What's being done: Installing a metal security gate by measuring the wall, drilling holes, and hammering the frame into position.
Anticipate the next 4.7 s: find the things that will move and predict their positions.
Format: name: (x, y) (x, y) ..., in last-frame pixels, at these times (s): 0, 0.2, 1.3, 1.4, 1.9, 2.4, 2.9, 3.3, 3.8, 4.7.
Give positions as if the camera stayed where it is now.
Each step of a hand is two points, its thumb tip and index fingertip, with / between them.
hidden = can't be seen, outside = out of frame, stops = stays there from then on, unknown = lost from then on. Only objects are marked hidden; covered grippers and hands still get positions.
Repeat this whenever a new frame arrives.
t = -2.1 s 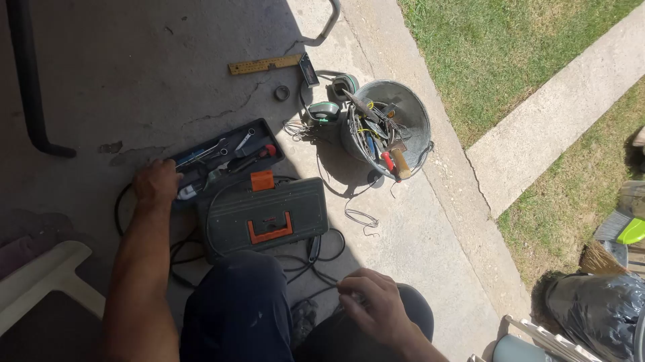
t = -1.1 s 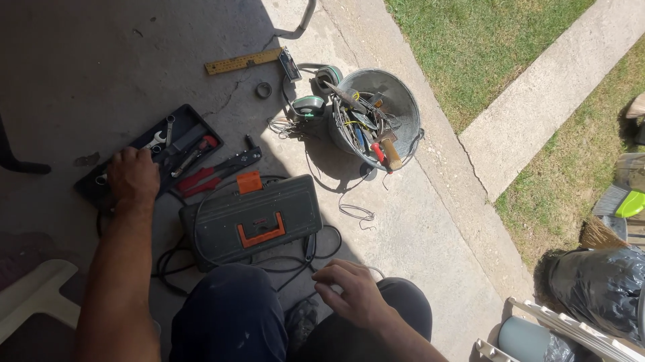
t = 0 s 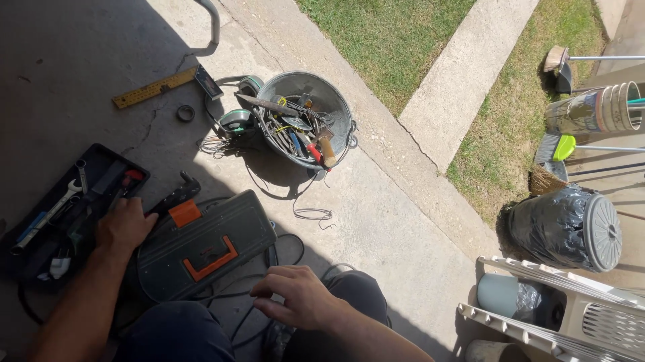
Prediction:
left hand: (155, 217)/(135, 204) (152, 230)/(145, 214) (223, 327)/(223, 305) (213, 323)/(209, 295) outside/(198, 334) unknown
right hand: (254, 301)/(253, 293) (276, 224)/(276, 210) (283, 174)/(284, 158) (284, 193)/(282, 174) unknown

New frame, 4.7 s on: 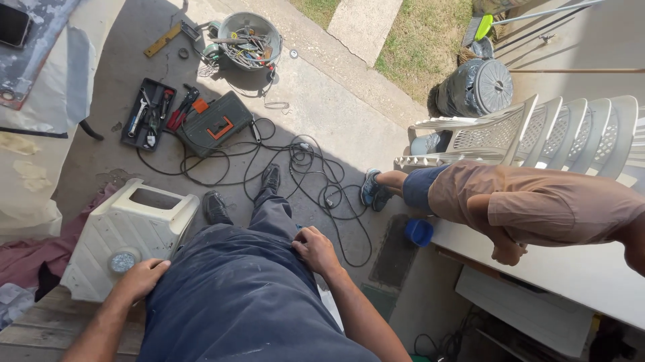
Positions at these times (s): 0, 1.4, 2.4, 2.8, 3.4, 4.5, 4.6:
left hand: (175, 262)/(170, 261) (175, 251)/(177, 252) (305, 196)/(298, 200) (298, 135)/(294, 144) (228, 40)/(224, 38) (220, 33)/(224, 35) (222, 41)/(222, 42)
right hand: (293, 244)/(297, 241) (291, 221)/(293, 216) (367, 109)/(363, 110) (310, 93)/(309, 97) (280, 88)/(272, 84) (272, 55)/(270, 57) (280, 63)/(279, 62)

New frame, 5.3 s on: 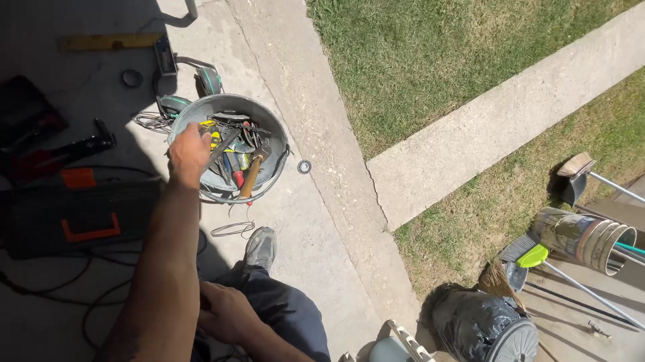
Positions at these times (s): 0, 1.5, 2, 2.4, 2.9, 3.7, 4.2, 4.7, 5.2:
black and yellow tape measure: (209, 134) outside hidden hidden hidden outside outside outside outside
left hand: (208, 133)/(199, 134) outside/(2, 167) unknown
right hand: (195, 313)/(203, 304) (101, 253)/(98, 233) unknown

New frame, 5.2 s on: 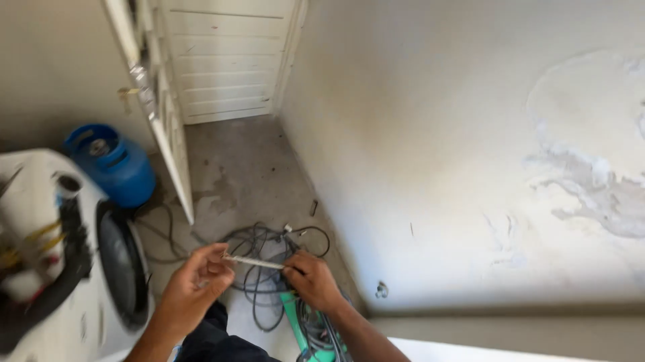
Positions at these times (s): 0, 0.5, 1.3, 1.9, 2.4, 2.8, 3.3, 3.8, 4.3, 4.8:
black and yellow tape measure: (289, 277) (292, 129) (167, 171) (154, 156) (152, 154) (151, 156) (151, 153) (200, 181) (265, 156) (308, 135)
white barred metal security gate: (156, 96) (156, 96) (156, 96) (156, 96) (156, 96) (156, 96) (156, 96) (134, 41) (199, 31) (248, 23)
left hand: (229, 276)/(227, 248) (202, 132)/(210, 130) (133, 107)/(128, 105) (129, 101)/(124, 97) (130, 102)/(125, 98) (130, 103)/(124, 98) (128, 102)/(123, 98) (115, 72)/(124, 55) (198, 69)/(207, 61) (256, 55)/(271, 42)
right hand: (286, 268)/(284, 271) (287, 122)/(283, 125) (160, 159)/(161, 160) (152, 147)/(154, 146) (150, 144)/(153, 143) (148, 145)/(150, 144) (148, 143)/(151, 142) (201, 170)/(201, 171) (270, 146)/(265, 149) (311, 124)/(310, 125)

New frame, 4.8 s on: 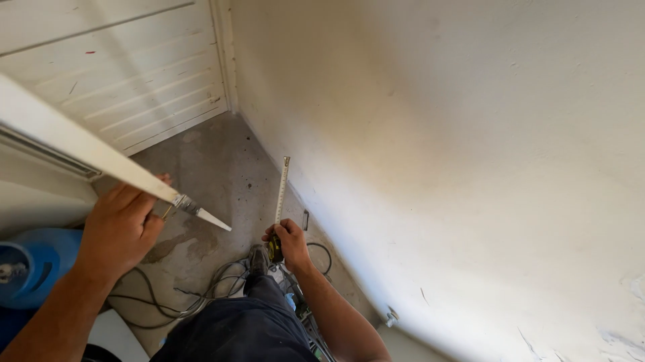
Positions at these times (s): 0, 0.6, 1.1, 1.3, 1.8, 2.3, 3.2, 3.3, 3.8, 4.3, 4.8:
black and yellow tape measure: (275, 247) (270, 242) (264, 221) (258, 167) (232, 60) hidden hidden hidden hidden hidden hidden
white barred metal security gate: (111, 166) (145, 116) (152, 71) (151, 45) outside outside outside outside stops
brass key: (167, 212) (167, 212) (167, 212) (167, 212) (234, 27) outside outside stops
left hand: (150, 212)/(168, 179) (193, 167)/(203, 134) (214, 103)/(221, 71) (210, 73)/(213, 38) outside outside outside outside outside stops
right hand: (277, 226)/(276, 230) (275, 221)/(274, 226) (271, 192)/(264, 201) (259, 141)/(259, 133) (231, 28)/(224, 37) outside outside outside outside stops

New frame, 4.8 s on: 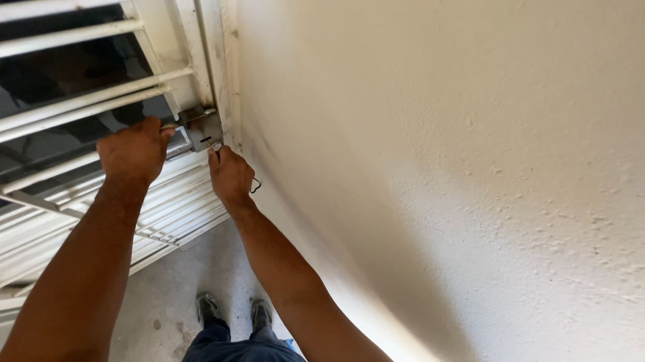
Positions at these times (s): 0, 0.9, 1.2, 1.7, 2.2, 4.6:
black and yellow tape measure: hidden hidden hidden hidden (209, 183) (263, 319)
white barred metal security gate: (89, 164) (89, 166) (89, 164) (89, 165) (90, 163) outside
left hand: (172, 128)/(154, 134) (172, 129)/(153, 133) (173, 129)/(152, 131) (171, 129)/(154, 134) (174, 127)/(156, 133) outside
right hand: (211, 150)/(220, 162) (211, 150)/(221, 162) (212, 149)/(222, 161) (212, 151)/(220, 162) (213, 150)/(203, 156) (235, 303)/(239, 306)

